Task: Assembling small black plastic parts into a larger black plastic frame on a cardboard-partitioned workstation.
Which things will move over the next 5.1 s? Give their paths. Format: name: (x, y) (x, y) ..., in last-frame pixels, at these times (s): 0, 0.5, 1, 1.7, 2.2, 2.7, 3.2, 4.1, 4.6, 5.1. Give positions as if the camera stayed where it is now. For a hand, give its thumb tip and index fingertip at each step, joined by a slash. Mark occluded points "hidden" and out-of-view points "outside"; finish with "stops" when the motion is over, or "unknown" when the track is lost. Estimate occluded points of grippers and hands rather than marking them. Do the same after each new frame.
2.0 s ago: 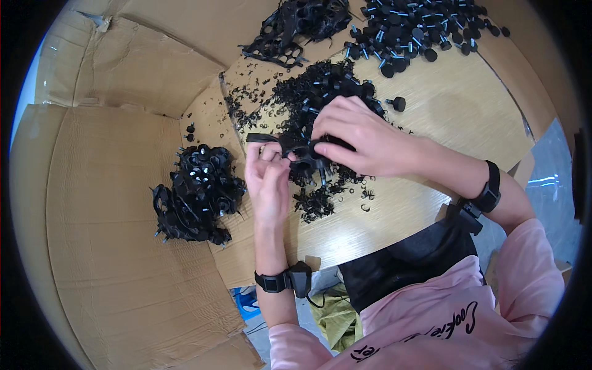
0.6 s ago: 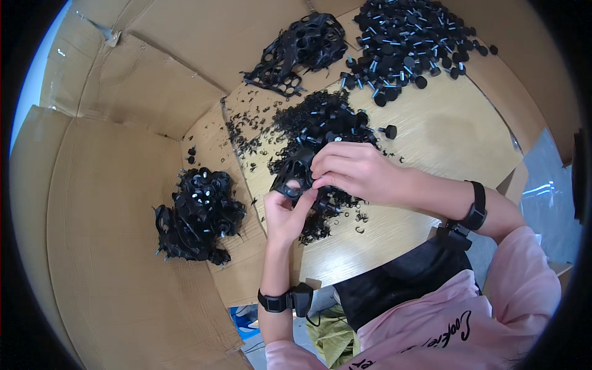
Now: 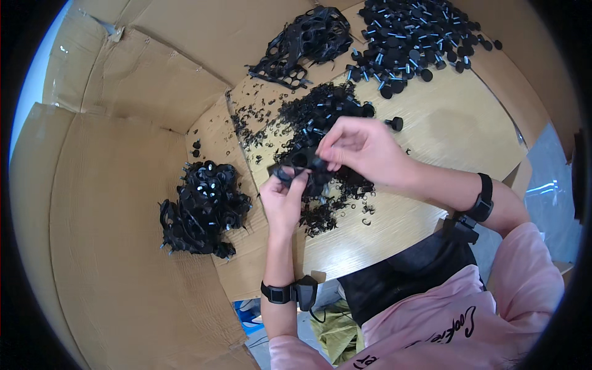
black perforated rubber sheet: (296, 170) (303, 171) (298, 174) (291, 166) (288, 164) (265, 162) (293, 170) (290, 157) (285, 121) hidden
black rubber foot with metal stud: hidden hidden hidden (324, 168) (323, 172) (331, 135) hidden hidden hidden hidden
left hand: (302, 173)/(303, 172) (300, 169)/(304, 165) (294, 188)/(294, 178) (312, 178)/(301, 156) (308, 182)/(297, 161) (275, 177)/(266, 172) (312, 182)/(299, 170) (293, 175)/(280, 173) (286, 183)/(277, 147) (316, 188)/(308, 184)
right hand: (324, 150)/(325, 153) (325, 177)/(316, 150) (320, 187)/(307, 162) (326, 182)/(324, 167) (324, 173)/(321, 166) (332, 131)/(329, 131) (327, 171)/(323, 164) (335, 153)/(321, 123) (309, 92)/(305, 86) (323, 346)/(328, 369)

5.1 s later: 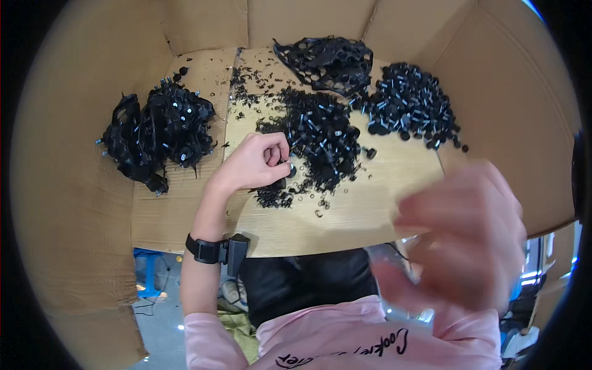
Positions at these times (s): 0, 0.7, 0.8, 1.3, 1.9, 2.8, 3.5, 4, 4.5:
black rubber foot with metal stud: (290, 170) (297, 159) (297, 150) (310, 141) stops
left hand: (285, 168)/(280, 161) (290, 172)/(284, 155) (291, 162)/(291, 146) (289, 154)/(291, 140) (284, 148)/(289, 141) (282, 154)/(287, 146) stops
right hand: (376, 257)/(417, 249) (305, 175)/(310, 160) (297, 166)/(298, 149) (306, 157)/(302, 138) stops

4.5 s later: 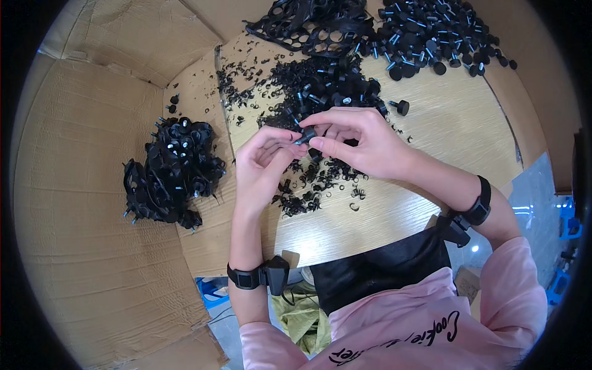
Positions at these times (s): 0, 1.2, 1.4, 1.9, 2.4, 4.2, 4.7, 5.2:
left hand: (291, 149)/(293, 136) (289, 149)/(292, 141) (290, 150)/(292, 141) (288, 149)/(293, 141) (290, 150)/(292, 143) (286, 143)/(282, 129) (271, 137)/(260, 120) (290, 148)/(294, 133)

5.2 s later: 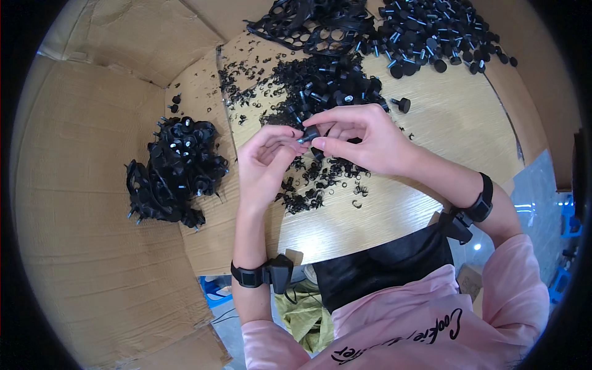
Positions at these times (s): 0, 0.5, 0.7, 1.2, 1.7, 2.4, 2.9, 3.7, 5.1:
black rubber foot with metal stud: (309, 134) (311, 138) (311, 139) (310, 142) (310, 141) (310, 138) (311, 137) (308, 139) (317, 113)
left hand: (292, 146)/(296, 132) (295, 148)/(297, 134) (295, 149)/(296, 137) (301, 152)/(299, 139) (301, 152)/(297, 138) (289, 136)/(289, 126) (295, 147)/(299, 135) (303, 149)/(301, 136) (281, 124)/(284, 123)
right hand: (319, 145)/(310, 126) (318, 139)/(314, 137) (316, 143)/(313, 140) (316, 147)/(313, 140) (316, 146)/(313, 138) (318, 139)/(314, 136) (317, 142)/(310, 135) (315, 140)/(311, 136) (327, 125)/(319, 101)

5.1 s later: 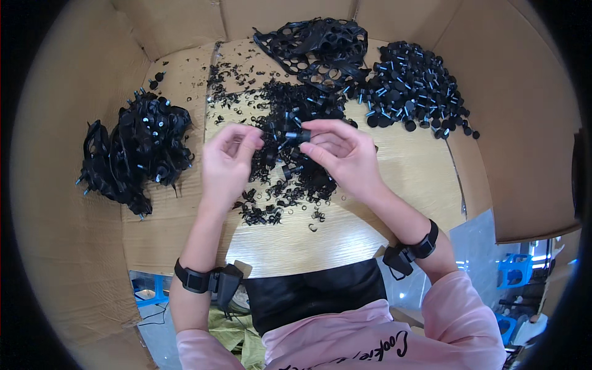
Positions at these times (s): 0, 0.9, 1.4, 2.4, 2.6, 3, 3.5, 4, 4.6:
black rubber foot with metal stud: (301, 136) (307, 132) (302, 136) (303, 139) (305, 142) (328, 119) hidden hidden hidden
black rubber foot with metal stud: hidden hidden hidden hidden hidden (290, 172) (273, 171) (303, 150) (299, 148)
left hand: (261, 136)/(263, 136) (299, 145)/(298, 131) (277, 126)/(276, 123) (295, 152)/(296, 143) (288, 147)/(290, 144) (260, 126)/(256, 114) (283, 178)/(276, 166) (298, 158)/(293, 142) (285, 148)/(286, 142)
right hand: (307, 149)/(305, 126) (310, 145)/(312, 121) (310, 148)/(308, 126) (309, 150)/(306, 127) (311, 145)/(305, 129) (341, 124)/(335, 108) (323, 130)/(324, 116) (302, 165)/(310, 141) (307, 162)/(302, 138)

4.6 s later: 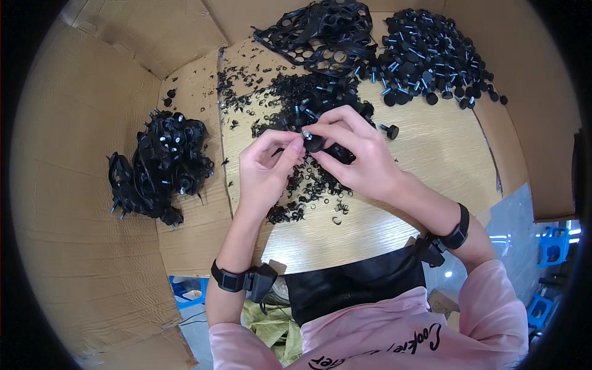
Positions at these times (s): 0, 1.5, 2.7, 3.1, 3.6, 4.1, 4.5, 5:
left hand: (299, 143)/(299, 136) (282, 134)/(286, 126) (284, 141)/(284, 128) (290, 144)/(294, 133) (294, 152)/(296, 140) (290, 147)/(289, 135) (279, 138)/(280, 127) (297, 148)/(297, 139)
right hand: (322, 154)/(313, 131) (315, 155)/(309, 129) (316, 153)/(310, 134) (318, 149)/(313, 136) (316, 154)/(310, 142) (318, 147)/(313, 127) (317, 157)/(310, 136) (318, 153)/(311, 131)

